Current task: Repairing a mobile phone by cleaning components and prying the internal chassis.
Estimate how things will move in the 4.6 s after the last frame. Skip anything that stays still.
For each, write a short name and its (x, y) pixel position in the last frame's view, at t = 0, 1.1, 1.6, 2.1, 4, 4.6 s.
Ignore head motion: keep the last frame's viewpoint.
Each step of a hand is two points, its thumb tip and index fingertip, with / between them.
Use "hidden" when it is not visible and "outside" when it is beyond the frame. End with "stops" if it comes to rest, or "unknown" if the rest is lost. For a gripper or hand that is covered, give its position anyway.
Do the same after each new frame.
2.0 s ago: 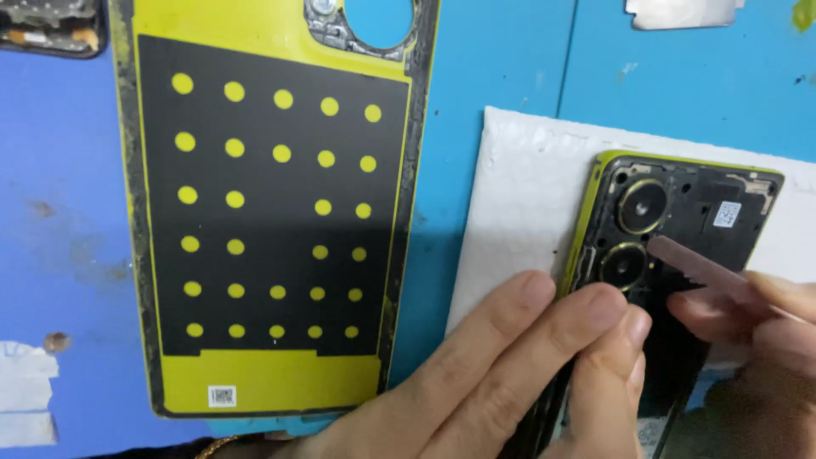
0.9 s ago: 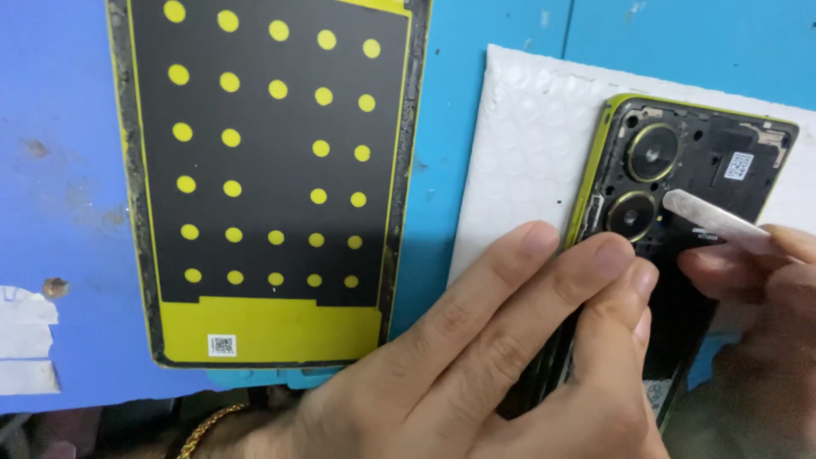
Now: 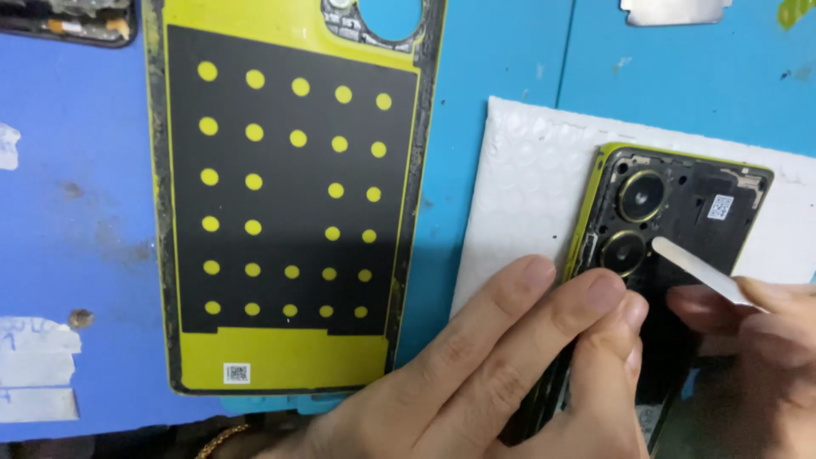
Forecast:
metal spatula pry tool: (727, 287) (727, 266) (729, 256) (725, 251) hidden (678, 330)
opened yellow-framed phone: (648, 312) (649, 309) (650, 302) (646, 300) (672, 368) (704, 430)
left hand: (554, 326)/(605, 305) (576, 324)/(621, 321) (582, 323)/(620, 324) (591, 324)/(612, 333) (643, 381)/(627, 393) outside
right hand: (759, 331)/(759, 290) (725, 316)/(753, 285) (762, 307)/(764, 269) (778, 292)/(758, 258) outside (811, 218)/(765, 166)

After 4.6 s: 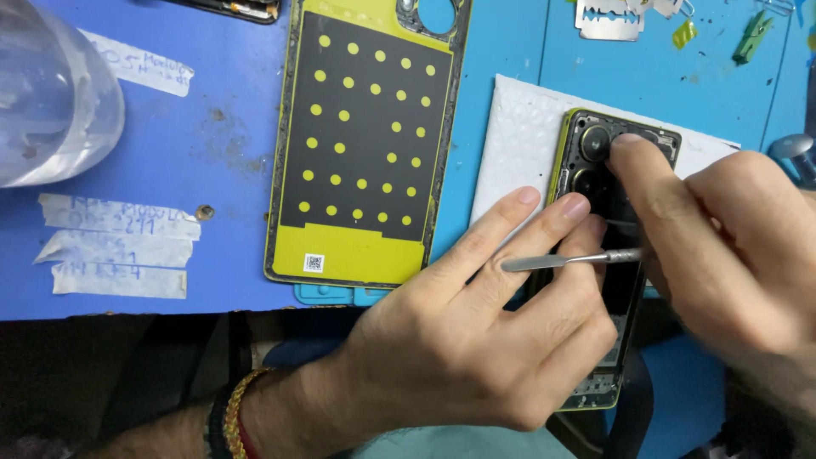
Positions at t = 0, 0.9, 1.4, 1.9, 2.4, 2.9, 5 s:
metal spatula pry tool: (606, 258) (706, 305) (724, 305) (721, 220) (676, 273) (691, 312) hidden
left hand: (592, 286)/(574, 295) (593, 269)/(584, 272) (587, 257)/(585, 264) (589, 259)/(583, 276) (592, 286)/(559, 313) (589, 276)/(591, 260) (599, 267)/(596, 274)
right hand: (665, 175)/(631, 141) (649, 240)/(648, 189) (670, 237)/(662, 195) (637, 177)/(672, 154) (650, 183)/(631, 191) (647, 222)/(660, 235) unknown

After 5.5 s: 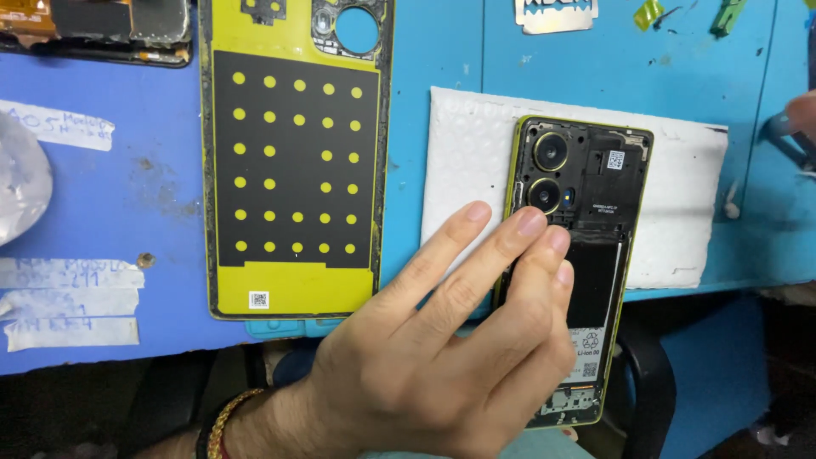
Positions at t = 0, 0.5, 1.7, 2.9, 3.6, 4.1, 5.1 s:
metal spatula pry tool: hidden (740, 209) (665, 206) (658, 198) (661, 201) (659, 194) (663, 192)
opened yellow-framed phone: (570, 265) (580, 279) (564, 275) stops
left hand: (559, 276)/(558, 286) (563, 303)/(573, 300) (542, 286)/(562, 276) (537, 285)/(556, 277) (542, 289)/(557, 274) (545, 286)/(559, 273) (549, 285)/(563, 271)

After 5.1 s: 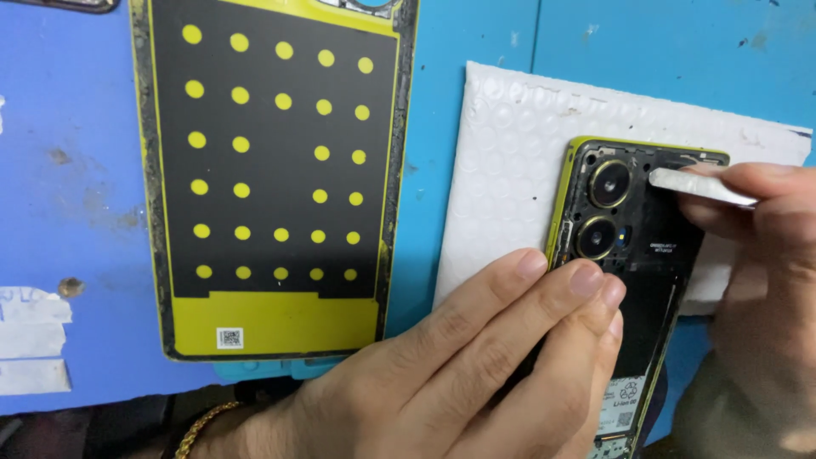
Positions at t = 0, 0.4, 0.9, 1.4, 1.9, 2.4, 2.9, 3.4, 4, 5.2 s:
left hand: (595, 323)/(618, 310) (595, 322)/(618, 309) (592, 325)/(620, 314) (593, 332)/(619, 317) (593, 337)/(620, 321) (590, 339)/(620, 322) (592, 331)/(620, 324) (595, 336)/(618, 324) (598, 337)/(623, 328) (599, 330)/(620, 320)
right hand: (794, 203)/(747, 182) (783, 220)/(741, 187) (773, 206)/(733, 180) (796, 223)/(746, 185) (777, 203)/(734, 183) (801, 205)/(742, 185) (812, 220)/(751, 176) (799, 196)/(760, 172) (793, 211)/(747, 190) (808, 209)/(762, 184)

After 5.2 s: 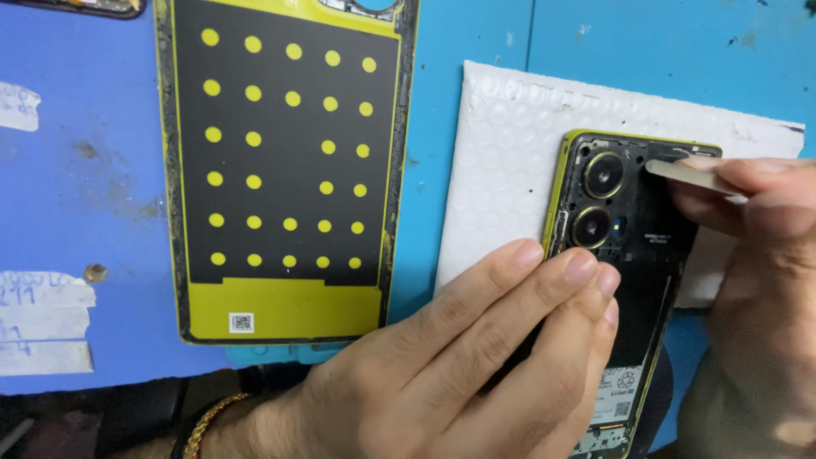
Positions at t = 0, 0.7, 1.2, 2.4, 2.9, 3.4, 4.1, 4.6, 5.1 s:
metal spatula pry tool: (717, 184) (727, 176) (726, 181) (715, 182) (707, 186) (693, 246) (670, 346) (678, 261) (690, 295)
opened yellow-framed phone: (615, 296) (614, 296) (614, 298) (617, 296) (617, 298) (626, 330) (637, 339) (634, 325) (647, 328)
left hand: (591, 318)/(609, 307) (592, 315)/(610, 309) (591, 320)/(609, 310) (598, 313)/(613, 309) (599, 317)/(614, 309) (603, 355)/(620, 335) (606, 402)/(620, 348) (604, 346)/(617, 330) (621, 349)/(643, 329)
right hand: (795, 204)/(752, 182) (799, 200)/(750, 165) (798, 202)/(746, 170) (796, 194)/(743, 169) (787, 198)/(728, 173) outside (721, 178)/(673, 137) (716, 154)/(717, 126) (796, 179)/(793, 143)

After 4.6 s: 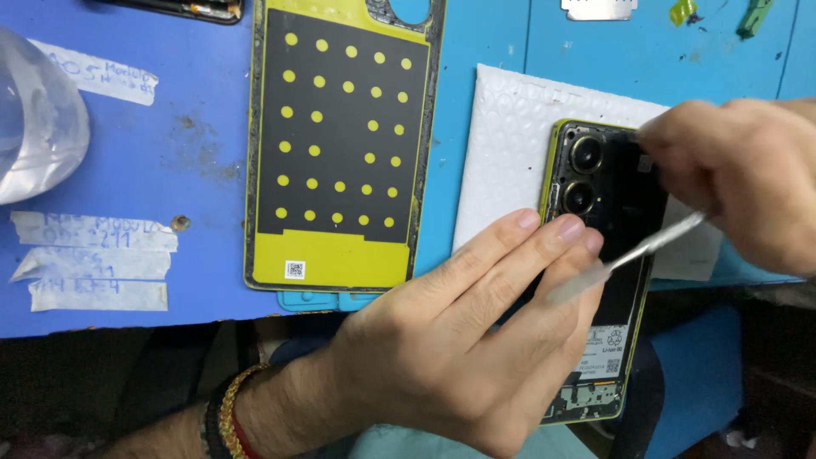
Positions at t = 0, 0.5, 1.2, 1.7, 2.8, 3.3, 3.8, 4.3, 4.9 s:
metal spatula pry tool: (644, 249) (652, 270) (669, 313) (691, 327) (715, 314) (696, 259) (725, 266) (745, 270) (723, 227)
opened yellow-framed phone: (599, 265) (608, 265) (614, 280) (609, 276) (623, 279) (627, 279) (615, 289) (615, 291) (621, 296)
left hand: (579, 284)/(588, 270) (591, 283)/(605, 265) (593, 320)/(610, 273) (586, 303)/(606, 271) (601, 305)/(618, 275) (611, 295)/(618, 285) (588, 308)/(613, 292) (590, 310)/(615, 306) (603, 326)/(594, 332)
right hand: (665, 161)/(663, 139) (733, 184)/(726, 155) (634, 180)/(628, 173) (642, 194)/(639, 180) (694, 218)/(708, 149) (691, 145)/(683, 90) (792, 165)/(799, 141) (728, 299)/(728, 340) (764, 231)/(734, 227)

